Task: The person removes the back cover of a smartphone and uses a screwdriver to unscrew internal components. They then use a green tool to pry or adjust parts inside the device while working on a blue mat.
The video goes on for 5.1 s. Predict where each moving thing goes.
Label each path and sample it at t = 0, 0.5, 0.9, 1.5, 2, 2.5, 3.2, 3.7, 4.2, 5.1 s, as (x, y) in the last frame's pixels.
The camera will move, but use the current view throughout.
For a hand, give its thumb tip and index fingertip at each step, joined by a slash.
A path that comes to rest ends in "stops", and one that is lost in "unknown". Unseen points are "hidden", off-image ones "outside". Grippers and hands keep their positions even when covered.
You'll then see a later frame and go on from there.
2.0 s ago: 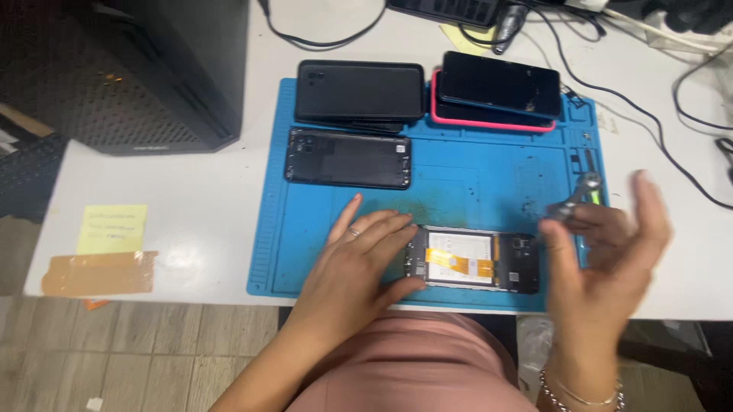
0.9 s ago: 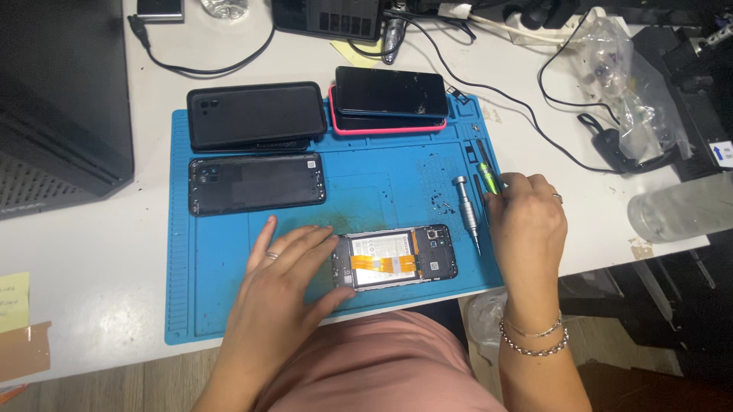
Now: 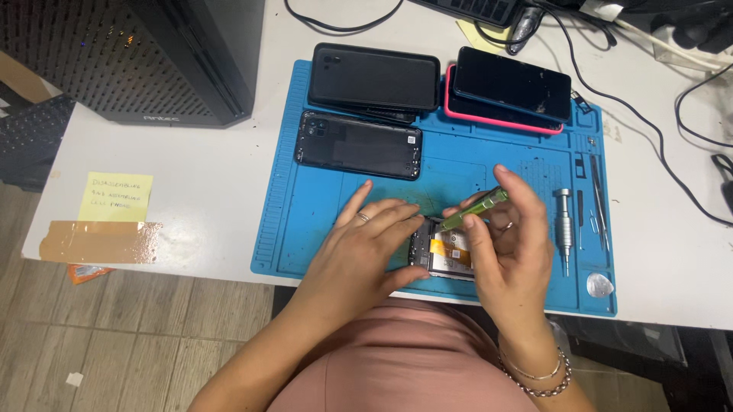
green precision screwdriver: (471, 211) (460, 217) (462, 209) (455, 210) (456, 210) (459, 211) (463, 208) (461, 210) stops
right hand: (471, 216)/(495, 173) (460, 228)/(483, 185) (446, 225)/(490, 181) (441, 229)/(478, 187) (450, 229)/(476, 182) (454, 231)/(477, 186) (439, 230)/(490, 182) (447, 232)/(484, 187) (453, 233)/(483, 186) (455, 232)/(484, 192)

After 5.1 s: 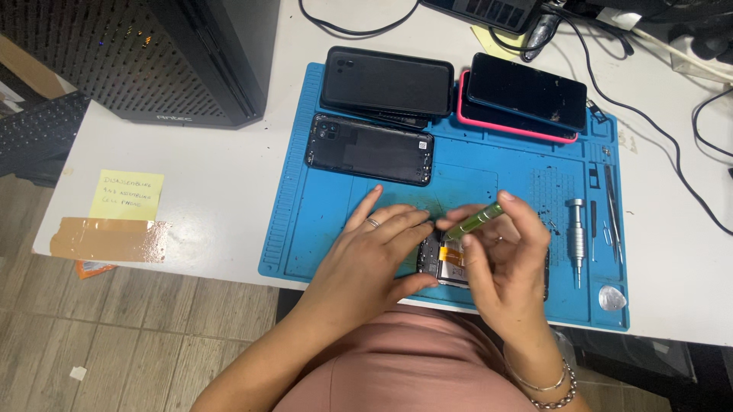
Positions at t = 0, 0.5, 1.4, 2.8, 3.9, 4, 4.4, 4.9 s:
green precision screwdriver: (472, 222) (473, 219) (486, 216) (530, 225) (485, 225) (489, 225) (489, 227) (478, 252)
left hand: (439, 285)/(433, 225) (440, 284)/(435, 220) (441, 284)/(435, 225) (346, 197)/(348, 186) (435, 278)/(444, 225) stops
right hand: (467, 240)/(498, 200) (446, 244)/(502, 195) (475, 237)/(520, 193) (502, 236)/(589, 206) (469, 243)/(521, 196) (471, 244)/(526, 198) (472, 246)/(526, 200) (465, 273)/(507, 227)

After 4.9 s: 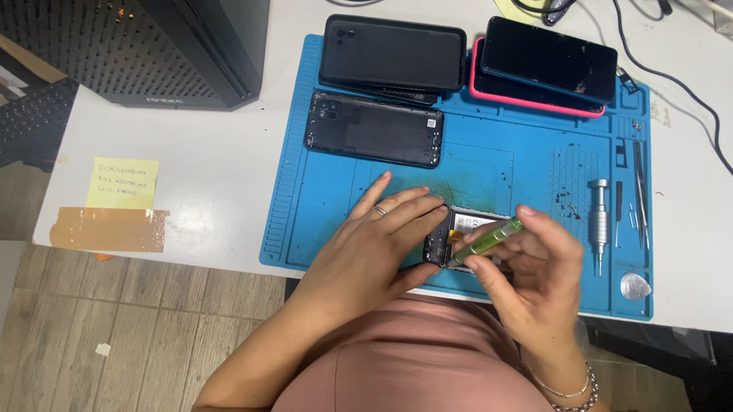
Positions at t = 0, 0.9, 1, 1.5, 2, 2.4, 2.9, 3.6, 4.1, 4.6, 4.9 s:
silver precision screwdriver: (599, 223) (599, 223) (599, 223) (599, 223) (599, 223) (599, 223) (618, 198) (466, 194) (459, 203) (476, 216) (468, 216)
green precision screwdriver: (487, 241) (481, 251) (480, 251) (480, 251) (678, 189) (628, 205) stops
left hand: (440, 271)/(449, 212) (440, 270)/(447, 215) (441, 270)/(447, 213) (441, 269)/(448, 213) (441, 271)/(453, 215) (439, 273)/(450, 215) (431, 272)/(448, 195) (435, 273)/(437, 208) stops
right hand: (472, 264)/(520, 214) (475, 271)/(520, 236) (474, 270)/(521, 234) (472, 269)/(517, 233) (648, 214)/(712, 183) (634, 216)/(669, 201) (610, 221)/(680, 163) (453, 214)/(503, 157) (446, 232)/(493, 173) (468, 237)/(513, 191) (465, 240)/(501, 192)

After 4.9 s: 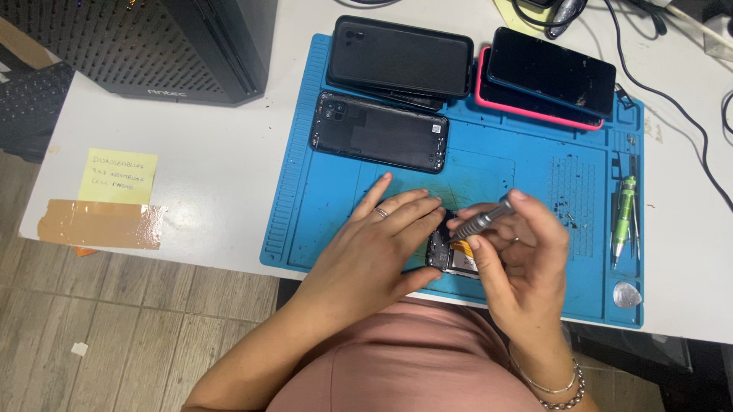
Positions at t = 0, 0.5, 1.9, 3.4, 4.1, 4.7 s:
right hand: (473, 245)/(511, 199) (469, 247)/(491, 211) (475, 243)/(502, 201) (453, 247)/(517, 201) (465, 251)/(507, 205) (461, 246)/(513, 204)

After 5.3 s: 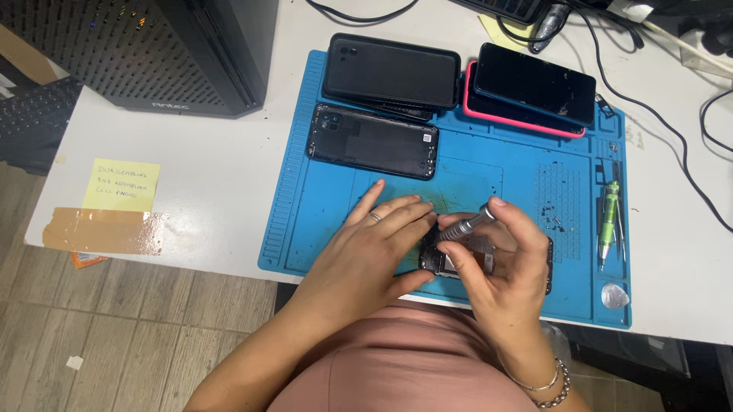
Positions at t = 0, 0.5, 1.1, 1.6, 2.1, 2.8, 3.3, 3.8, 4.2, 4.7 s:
silver precision screwdriver: (462, 228) (451, 226) (445, 227) (445, 226) (445, 227) (448, 224) (475, 223) (472, 224) (461, 228) (463, 223)
right hand: (444, 248)/(494, 206) (446, 247)/(469, 206) (438, 250)/(463, 210) (448, 242)/(459, 200) (469, 233)/(465, 206) (464, 233)/(465, 198) (466, 237)/(511, 198) (463, 240)/(501, 200) (476, 238)/(487, 203) (465, 239)/(489, 195)

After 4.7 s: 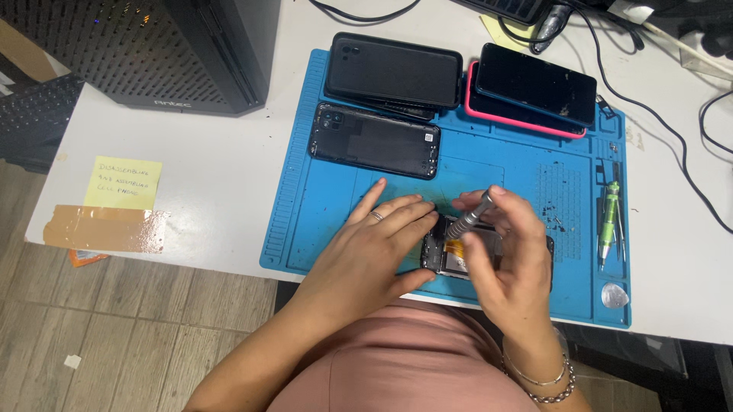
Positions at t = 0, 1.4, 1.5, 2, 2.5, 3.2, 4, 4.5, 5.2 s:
silver precision screwdriver: (465, 221) (464, 250) (464, 250) (464, 251) (453, 252) (452, 251) (460, 247) stops
left hand: (433, 280)/(437, 217) (419, 258)/(441, 218) stops
right hand: (467, 237)/(492, 193) (453, 269)/(497, 233) (452, 269)/(496, 234) (454, 270)/(499, 234) (454, 275)/(473, 237) (448, 267)/(470, 234) (450, 267)/(486, 230) (456, 265)/(482, 223) (451, 266)/(483, 222)

